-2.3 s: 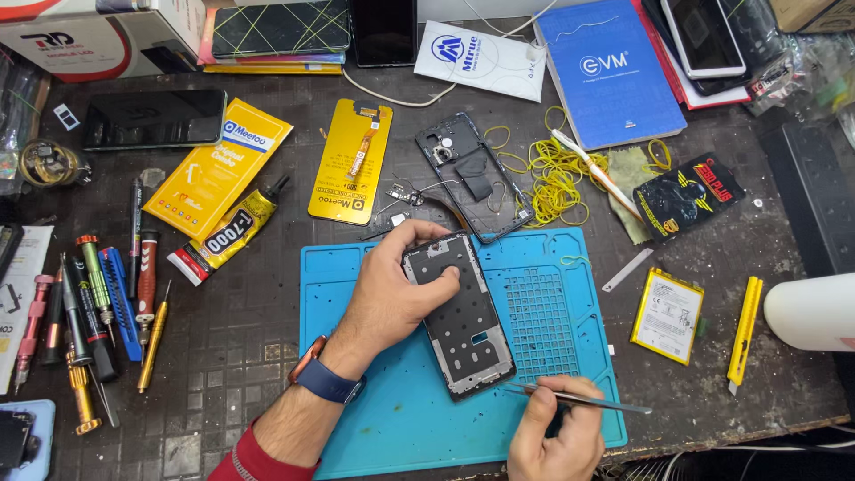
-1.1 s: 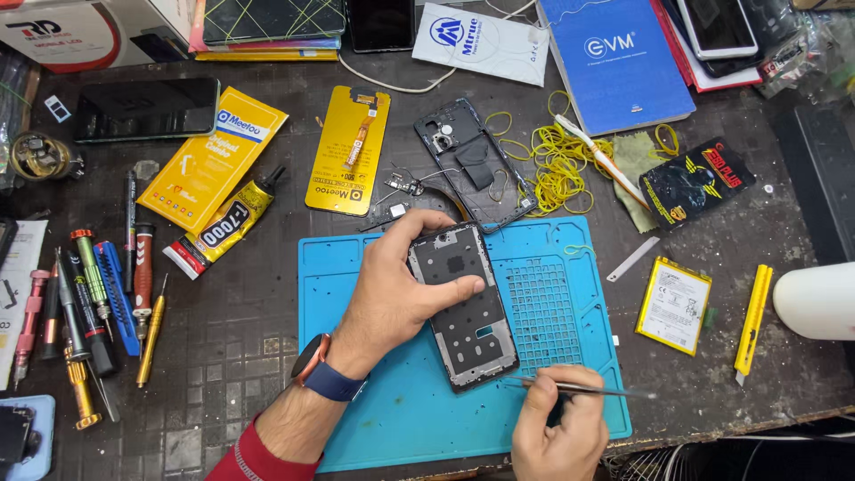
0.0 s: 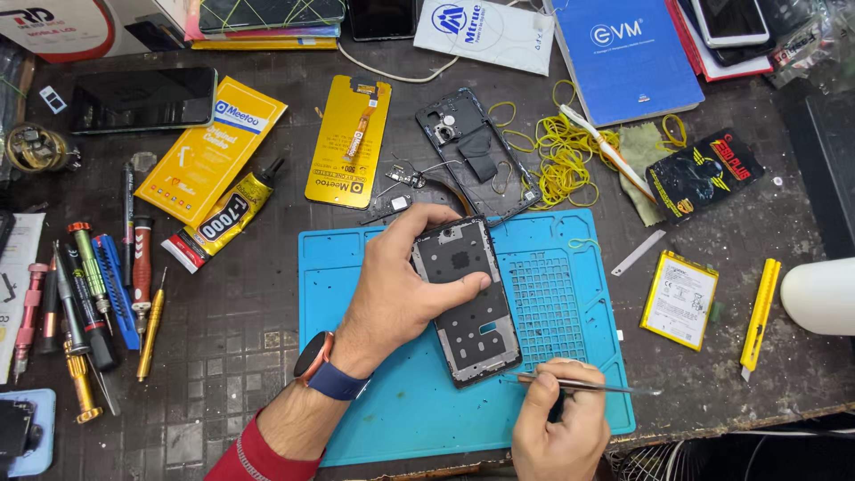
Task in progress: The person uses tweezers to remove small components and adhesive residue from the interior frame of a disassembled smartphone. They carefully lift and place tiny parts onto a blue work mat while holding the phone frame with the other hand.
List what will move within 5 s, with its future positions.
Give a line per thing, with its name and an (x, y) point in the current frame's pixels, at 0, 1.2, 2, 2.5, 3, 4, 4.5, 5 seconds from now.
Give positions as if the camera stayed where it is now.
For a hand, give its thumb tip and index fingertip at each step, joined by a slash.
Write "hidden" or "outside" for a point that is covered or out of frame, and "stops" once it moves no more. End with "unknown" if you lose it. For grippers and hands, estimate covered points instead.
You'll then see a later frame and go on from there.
black and silver phone frame: (466, 301) (464, 306) (421, 360) (452, 320) (451, 327) stops
metal tweezers: (585, 386) (562, 377) (593, 388) (603, 393) (591, 389) (596, 393) (599, 394) (573, 391)
left hand: (482, 283)/(459, 227) (473, 261)/(456, 233) (417, 347)/(436, 326) (434, 340)/(445, 298) (436, 329)/(446, 300) (436, 326)/(443, 296) stops
right hand: (545, 370)/(550, 368) (527, 371)/(531, 369) (554, 379)/(560, 369) (552, 371)/(571, 365) (550, 364)/(566, 362) (555, 369)/(572, 364) (556, 369)/(573, 365) (530, 370)/(540, 367)

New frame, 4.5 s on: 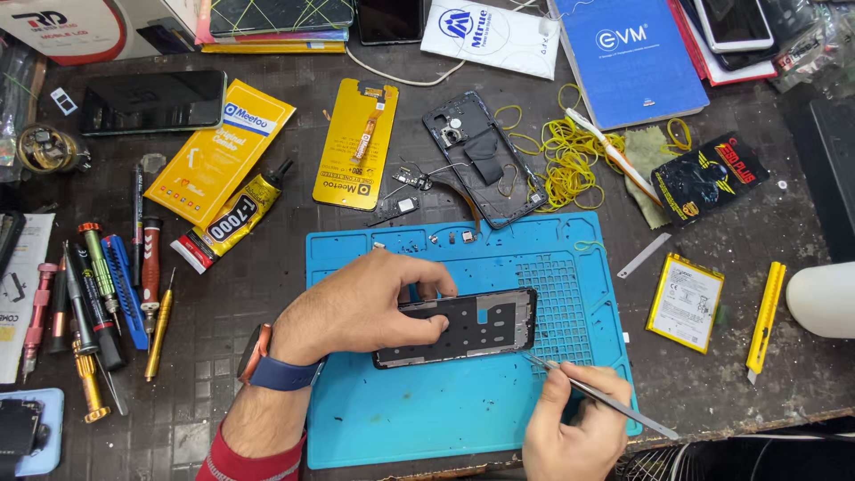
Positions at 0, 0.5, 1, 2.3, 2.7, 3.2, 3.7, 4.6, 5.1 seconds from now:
metal tweezers: (601, 395) (575, 392) (567, 387) (566, 376) (559, 376) (528, 380) (507, 378) (463, 370) (518, 376)
right hand: (559, 370)/(575, 366) (532, 371)/(542, 369) (521, 372)/(525, 364) (514, 364)/(519, 356) (505, 365)/(507, 357) (478, 379)/(482, 364) (512, 381)/(504, 354) (482, 371)/(481, 358) (508, 366)/(507, 368)

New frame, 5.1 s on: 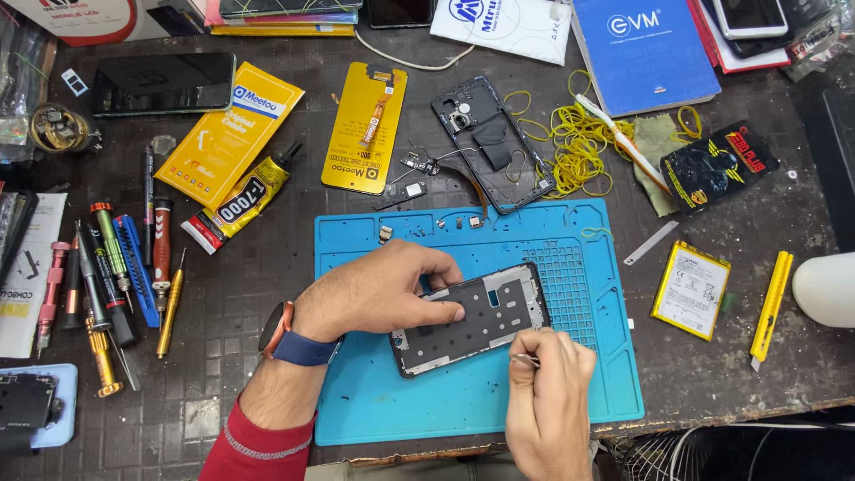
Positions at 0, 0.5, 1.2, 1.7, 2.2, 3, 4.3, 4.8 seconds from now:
black and silver phone frame: (468, 319) (468, 324) (466, 328) (466, 330) (479, 322) (496, 323) (496, 316) (506, 306)
metal tweezers: (524, 358) (480, 361) (471, 355) (564, 361) (604, 370) (570, 368) (614, 387) (594, 372)
left hand: (458, 318)/(452, 289) (458, 326)/(452, 302) (458, 336)/(453, 308) (458, 335)/(451, 303) (471, 327)/(465, 302) (484, 327)/(480, 294) (483, 320)/(475, 295) (506, 363)/(527, 304)
right hand: (514, 348)/(513, 351) (497, 358)/(496, 340) (498, 365)/(490, 343) (544, 363)/(537, 356) (580, 379)/(558, 366) (531, 363)/(543, 354) (595, 383)/(577, 377) (543, 379)/(576, 346)

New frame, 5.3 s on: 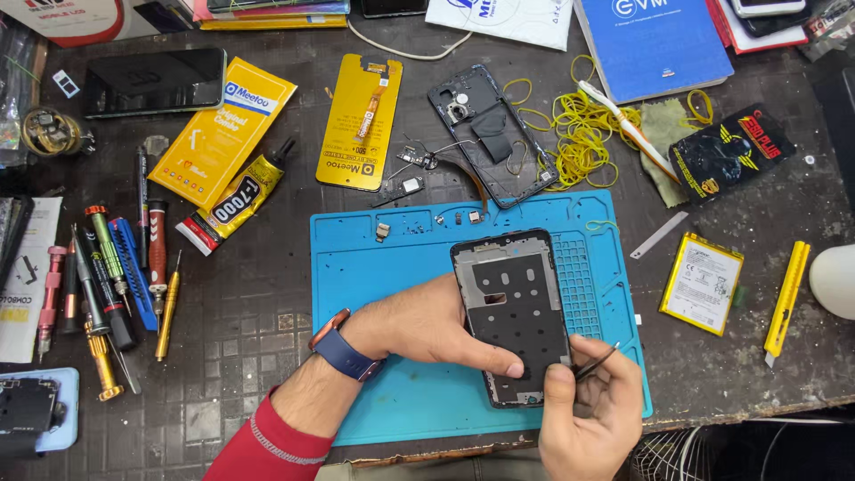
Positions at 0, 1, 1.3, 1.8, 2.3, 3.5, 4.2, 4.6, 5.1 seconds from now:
black and silver phone frame: (514, 318) (535, 362) (543, 369) (541, 365) (539, 364) (536, 353) (527, 365) (535, 380) (502, 330)
metal tweezers: (594, 363) (598, 445) (588, 452) (587, 454) (585, 453) (601, 449) (582, 453) (591, 449) (617, 424)
left hand: (513, 377)/(536, 323) (522, 369)/(529, 334) (524, 369)/(532, 355) (513, 362)/(527, 361) (511, 358)/(531, 362) (507, 360)/(545, 375) (533, 375)/(526, 367) (538, 379)/(534, 365) (504, 316)/(505, 302)
right hand: (557, 366)/(585, 341) (539, 377)/(566, 385) (546, 373)/(569, 381) (546, 370)/(568, 371) (544, 369)/(564, 371) (548, 370)/(568, 368) (535, 377)/(555, 378) (543, 374)/(562, 373) (568, 352)/(628, 346)

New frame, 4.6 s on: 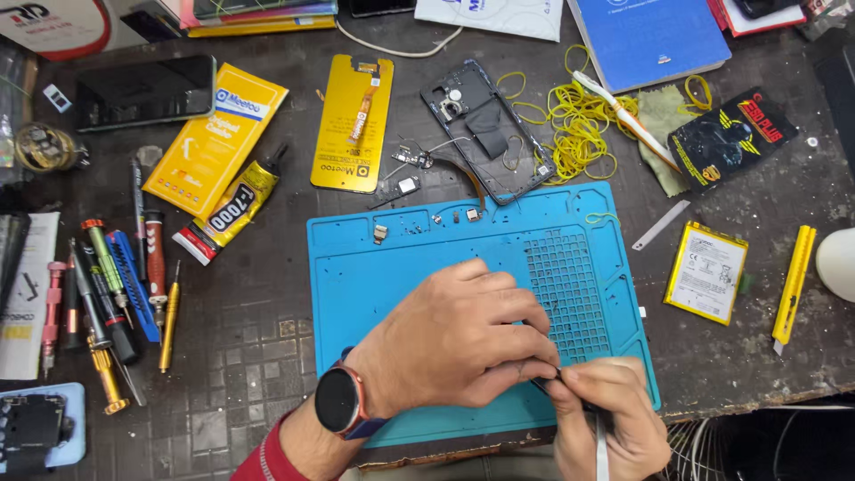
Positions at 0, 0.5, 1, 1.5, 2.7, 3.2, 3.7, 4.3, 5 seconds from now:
black and silver phone frame: (541, 381) (505, 333) (442, 341) (427, 355) (420, 348) stops
metal tweezers: (601, 449) (627, 421) (661, 374) (612, 186) (529, 270) (527, 276) (534, 276) (533, 276) (532, 284)
left hand: (544, 381)/(538, 367) (506, 318)/(507, 304) (461, 306)/(448, 295) (453, 317)/(437, 309) (449, 309)/(431, 305) stops
right hand: (549, 373)/(569, 372) (573, 350)/(634, 342) (607, 336)/(620, 330) (579, 203)/(572, 211) (522, 299)/(520, 283) (520, 306)/(520, 290) (524, 303)/(525, 293) (524, 304)/(522, 293) (520, 314)/(522, 306)

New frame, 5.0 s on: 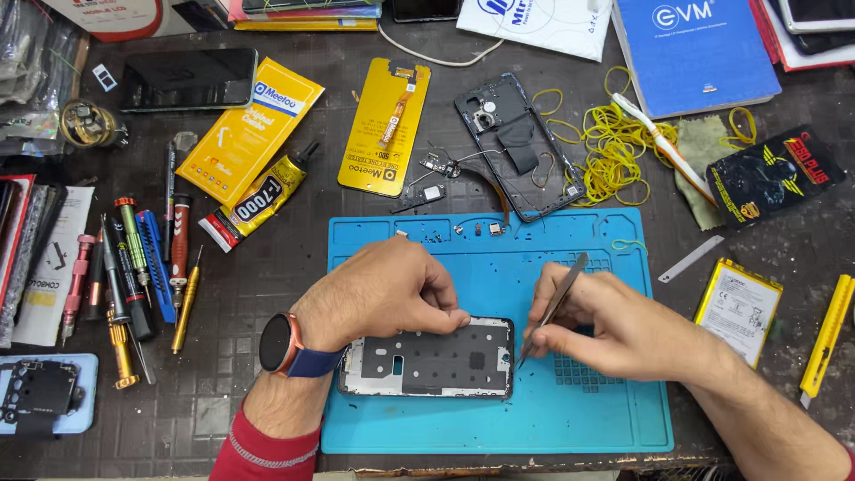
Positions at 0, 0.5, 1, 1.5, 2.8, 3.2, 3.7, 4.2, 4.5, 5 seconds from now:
metal tweezers: (552, 309) (557, 289) (563, 282) (563, 280) (563, 279) (589, 258) (550, 312) stops
right hand: (536, 338)/(539, 329) (540, 318)/(544, 303) (542, 309)/(545, 299) (543, 309)/(545, 295) (548, 302)/(549, 297) (571, 279)/(568, 266) (534, 353)/(529, 336) (535, 343)/(531, 324) stops

